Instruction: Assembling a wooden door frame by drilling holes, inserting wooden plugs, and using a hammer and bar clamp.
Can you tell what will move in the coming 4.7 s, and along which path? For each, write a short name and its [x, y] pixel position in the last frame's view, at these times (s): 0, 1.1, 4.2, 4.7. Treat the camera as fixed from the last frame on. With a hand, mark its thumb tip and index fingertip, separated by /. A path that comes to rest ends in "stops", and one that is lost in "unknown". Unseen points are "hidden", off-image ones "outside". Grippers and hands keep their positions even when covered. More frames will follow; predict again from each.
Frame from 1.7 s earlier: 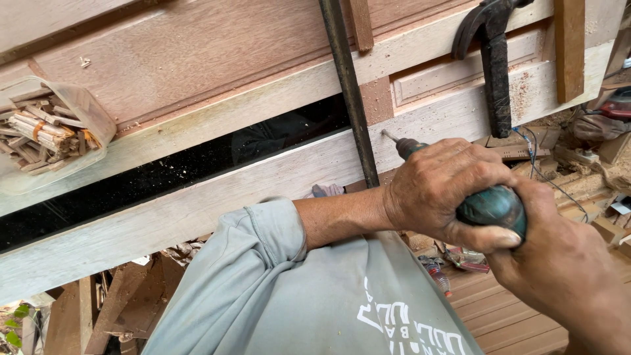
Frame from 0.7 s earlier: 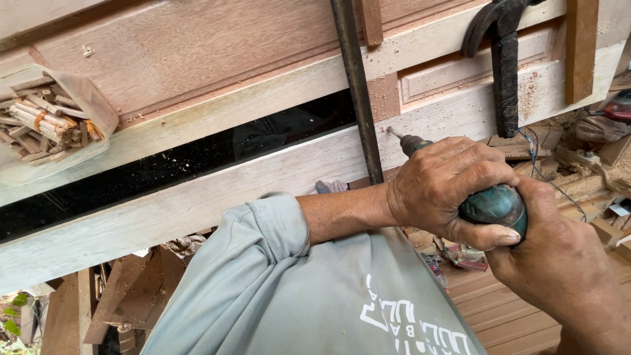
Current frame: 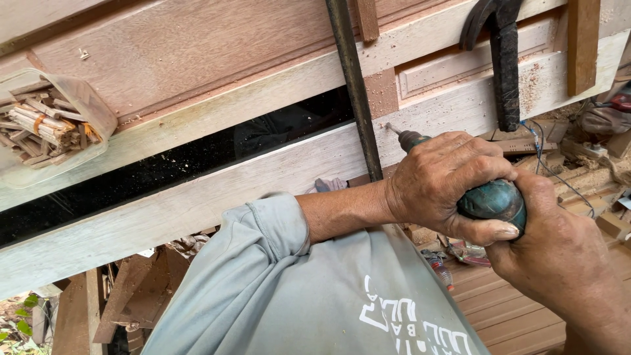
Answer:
teal corded electric drill: [479, 191] [479, 189] [501, 102] [492, 104]
left hand: [513, 231]/[510, 171] [511, 228]/[510, 171] [563, 127]/[528, 61] [543, 125]/[517, 67]
right hand: [499, 233]/[518, 175] [494, 232]/[515, 171] [544, 145]/[545, 79] [517, 142]/[531, 97]

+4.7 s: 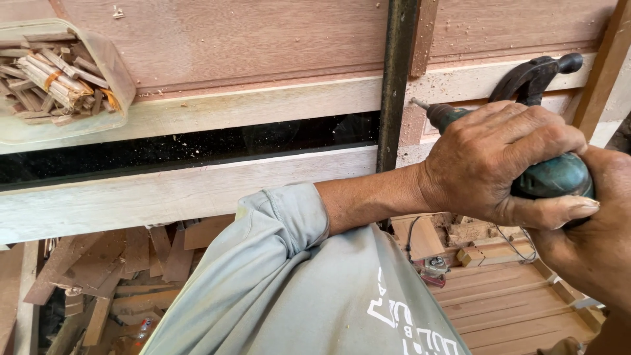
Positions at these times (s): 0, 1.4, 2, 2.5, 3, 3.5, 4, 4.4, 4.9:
teal corded electric drill: [537, 170] hidden outside outside outside outside hidden hidden hidden
black claw hammer: [532, 83] [532, 83] [532, 83] [532, 83] [526, 103] [519, 150] [465, 140] [460, 132] [459, 135]
left hand: [589, 206]/[575, 146] [345, 48]/[323, 21] [336, 52]/[320, 30] [332, 52]/[315, 30] [338, 57]/[313, 31] [360, 55]/[353, 25] outside [363, 87]/[363, 60] [58, 112]/[22, 80]

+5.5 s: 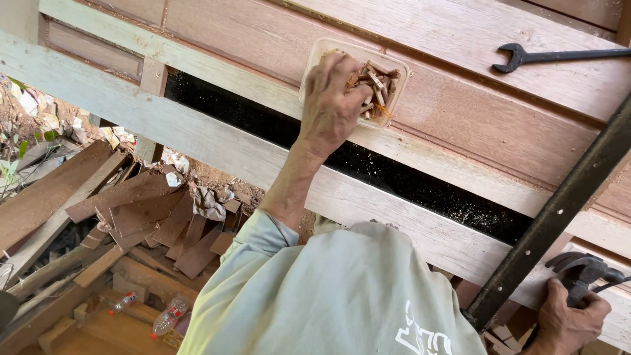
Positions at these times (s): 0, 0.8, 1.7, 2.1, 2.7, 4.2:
black claw hammer: [579, 279] [585, 278] [583, 280] [586, 277] [579, 279] [559, 319]
left hand: [364, 87]/[365, 87] [373, 95]/[374, 81] [375, 95]/[364, 94] [382, 107]/[377, 97] [403, 141]/[394, 140] [466, 244]/[475, 230]
right hand: [557, 281]/[581, 296] [564, 279]/[589, 294] [562, 280]/[587, 295] [566, 278]/[590, 292] [556, 282]/[584, 297] [554, 332]/[549, 318]

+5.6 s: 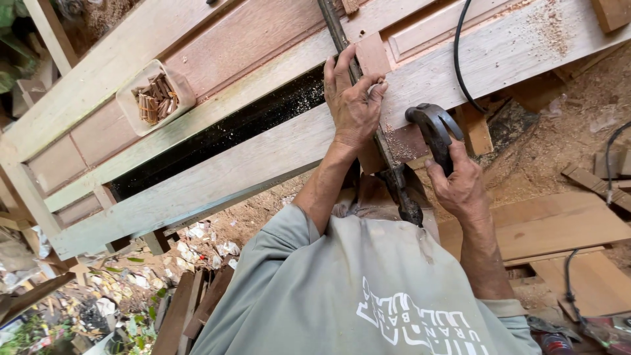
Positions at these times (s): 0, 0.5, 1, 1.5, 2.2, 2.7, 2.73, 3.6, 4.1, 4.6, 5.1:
black claw hammer: [437, 138] [441, 135] [443, 124] [415, 96] [405, 94] [410, 88] [414, 88] [394, 94] stops
left hand: [384, 85]/[382, 78] [383, 83]/[380, 77] [380, 86]/[382, 81] [379, 88]/[379, 81] [377, 86]/[379, 88] [348, 93]/[329, 72] [336, 96]/[316, 78] [307, 113]/[290, 98] stops
right hand: [430, 162]/[443, 133] [436, 160]/[446, 141] [445, 153]/[445, 128] [421, 127]/[425, 93] [413, 125]/[412, 95] [424, 124]/[422, 93] [427, 129]/[427, 98] [412, 118]/[407, 94] [413, 122]/[404, 96] [410, 123]/[402, 100] [412, 118]/[406, 96]

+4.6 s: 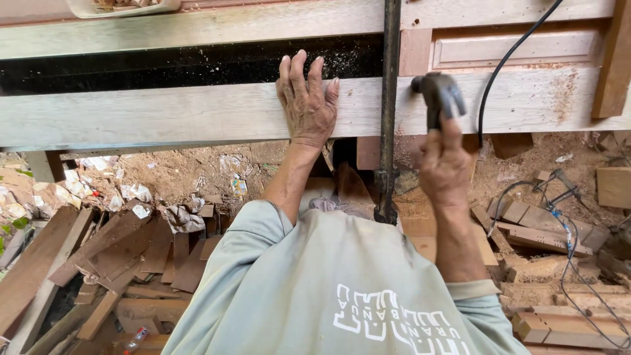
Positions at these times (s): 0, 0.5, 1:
right hand: [435, 135]/[442, 110] [441, 131]/[446, 108] [450, 134]/[455, 111]

